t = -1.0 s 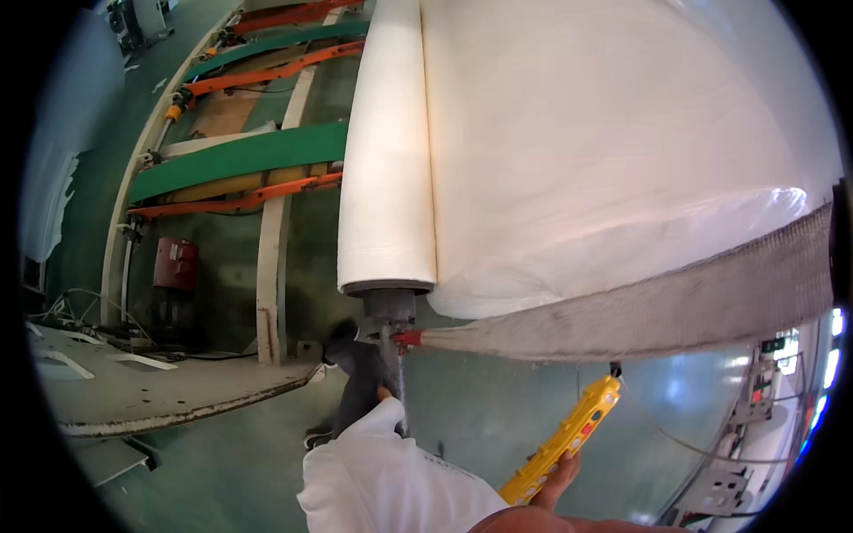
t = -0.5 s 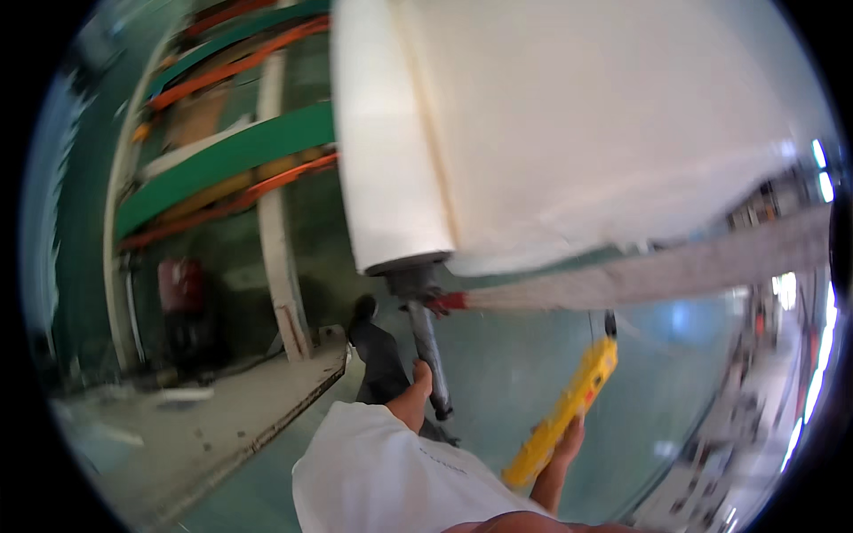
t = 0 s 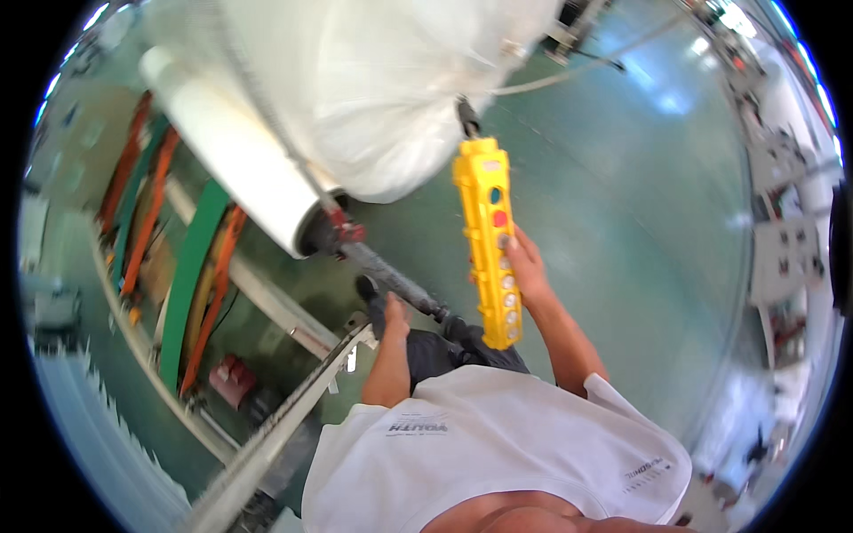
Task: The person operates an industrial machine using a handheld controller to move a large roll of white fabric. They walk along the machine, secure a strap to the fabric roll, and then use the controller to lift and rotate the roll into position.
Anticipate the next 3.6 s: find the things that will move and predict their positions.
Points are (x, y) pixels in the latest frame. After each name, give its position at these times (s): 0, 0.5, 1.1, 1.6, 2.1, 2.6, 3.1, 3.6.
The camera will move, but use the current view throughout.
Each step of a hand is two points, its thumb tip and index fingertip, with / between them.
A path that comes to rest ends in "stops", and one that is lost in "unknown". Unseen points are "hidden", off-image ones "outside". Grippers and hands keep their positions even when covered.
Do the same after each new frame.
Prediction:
yellow pendant controller: (489, 240) (526, 291) (537, 307) (542, 321) (546, 357) (555, 391) (526, 405) (548, 379)
slim white fabric roll on metal shaft: (240, 157) (240, 157) (223, 157) (223, 155) (135, 205) (127, 226) (107, 202) (111, 169)
left hand: (391, 291)/(401, 294) (374, 282)/(376, 288) (347, 211)/(308, 208) (397, 278)/(369, 285) (390, 408)/(381, 407) (412, 460)/(418, 459) (398, 468)/(406, 467) (398, 455)/(406, 453)
right hand: (502, 239)/(490, 225) (544, 280)/(520, 276) (553, 300)/(532, 289) (558, 310)/(539, 303) (562, 352)/(536, 337) (574, 384)/(545, 370) (543, 403)/(509, 389) (566, 371)/(531, 359)

